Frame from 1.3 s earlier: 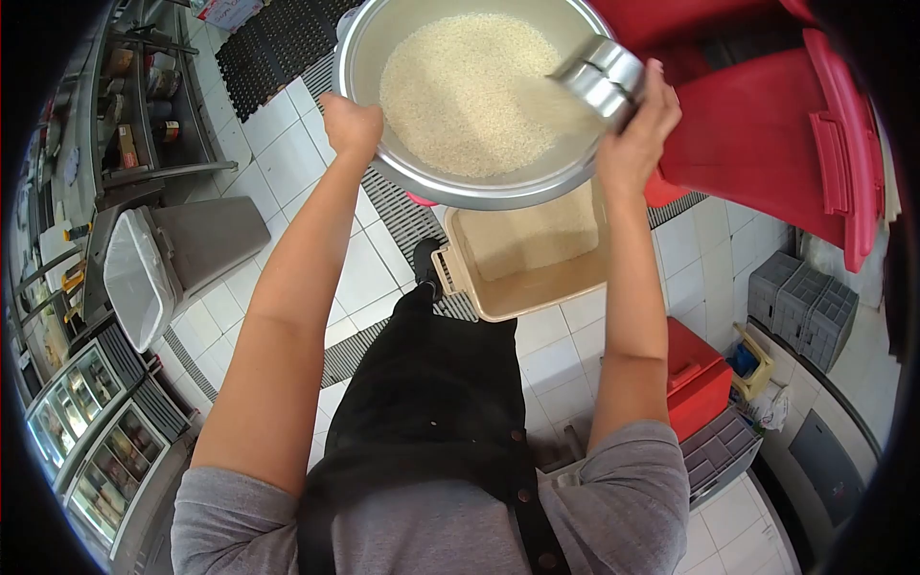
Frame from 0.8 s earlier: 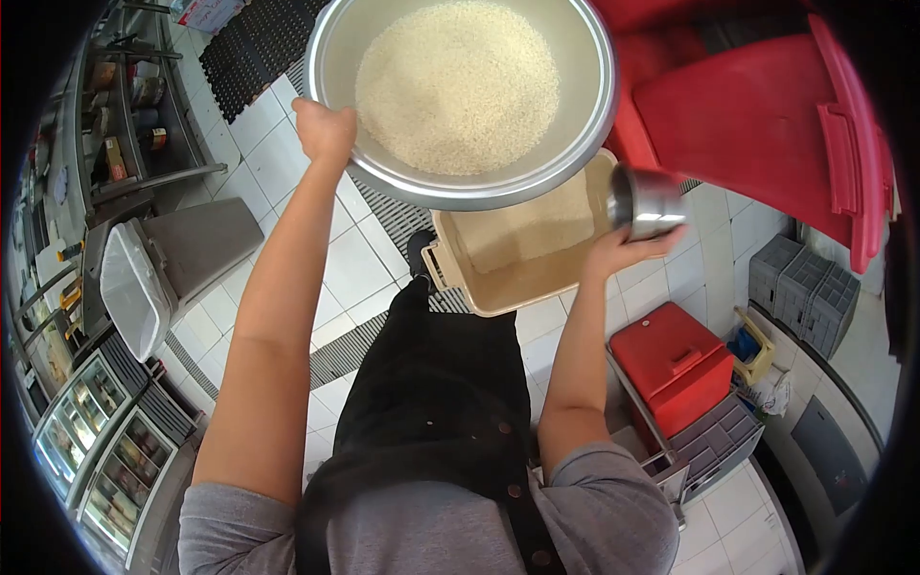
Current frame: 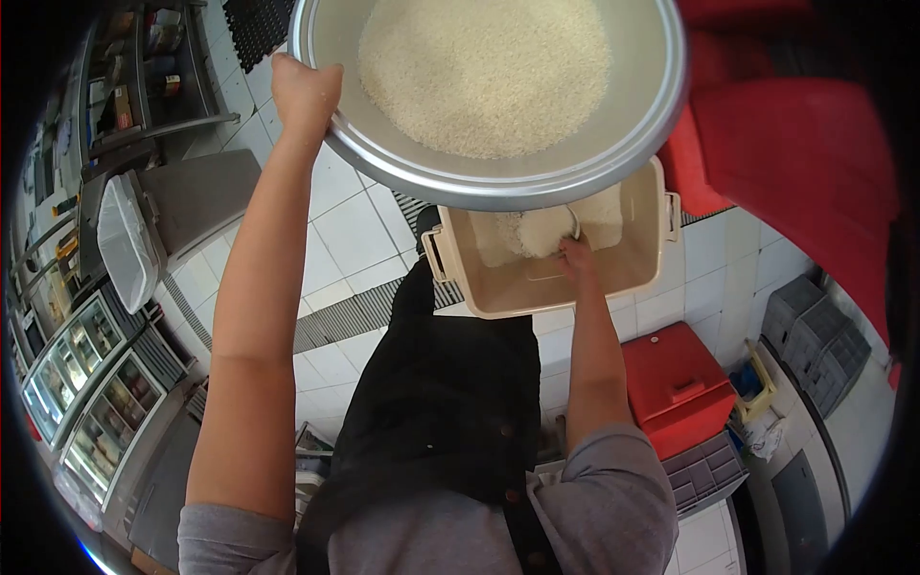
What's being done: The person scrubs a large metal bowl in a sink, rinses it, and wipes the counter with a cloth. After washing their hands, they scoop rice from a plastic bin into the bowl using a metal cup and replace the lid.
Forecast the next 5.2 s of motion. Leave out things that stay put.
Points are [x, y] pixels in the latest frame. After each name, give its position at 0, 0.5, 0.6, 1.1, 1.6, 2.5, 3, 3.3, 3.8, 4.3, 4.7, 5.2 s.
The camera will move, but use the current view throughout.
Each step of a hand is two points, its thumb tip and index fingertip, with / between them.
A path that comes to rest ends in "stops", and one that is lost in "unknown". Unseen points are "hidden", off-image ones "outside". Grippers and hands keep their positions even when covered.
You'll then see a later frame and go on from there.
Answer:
large metal bowl: [486, 57] [480, 34] [477, 33] [486, 38] [487, 64] [474, 34] [480, 42] [485, 60] [485, 69] [480, 38] [471, 35] [476, 30]
metal cup: [548, 230] [722, 150] [689, 83] [713, 210] [713, 174] [703, 92] [704, 216] [588, 202] [522, 245] [689, 229] [652, 11] [636, 249]
right hand: [561, 242]/[563, 222] [762, 216]/[797, 161] [738, 144]/[797, 78] [690, 232]/[766, 264] [534, 212]/[559, 201] [751, 165]/[805, 95] [677, 240]/[746, 267] [595, 223]/[605, 186] [542, 241]/[542, 213] [707, 288]/[712, 246] unknown

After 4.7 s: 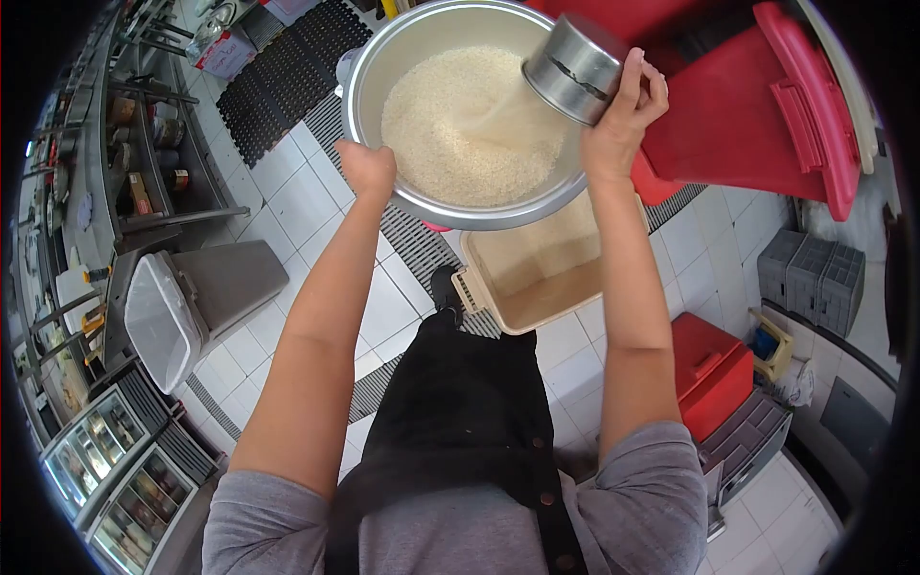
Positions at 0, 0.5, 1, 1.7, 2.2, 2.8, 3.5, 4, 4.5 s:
large metal bowl: [471, 115] [475, 112] [481, 111] [482, 109] [482, 110] [480, 113] [481, 114] [480, 109] [537, 275]
metal cup: [576, 69] [618, 246] [553, 250] [555, 249] [555, 249] [555, 249] hidden hidden hidden
beige plastic bin lid: hidden hidden hidden hidden hidden [647, 344] [567, 253] [552, 259] [552, 259]
left hand: [380, 152]/[353, 147] [377, 152]/[350, 145] [382, 149]/[352, 143] [377, 150]/[348, 145] [379, 151]/[348, 145] [378, 152]/[352, 146] [378, 151]/[354, 146] [376, 151]/[348, 144] [389, 216]/[381, 194]
right hand: [605, 97]/[635, 52] [612, 266]/[657, 265] [585, 255]/[586, 257] unknown

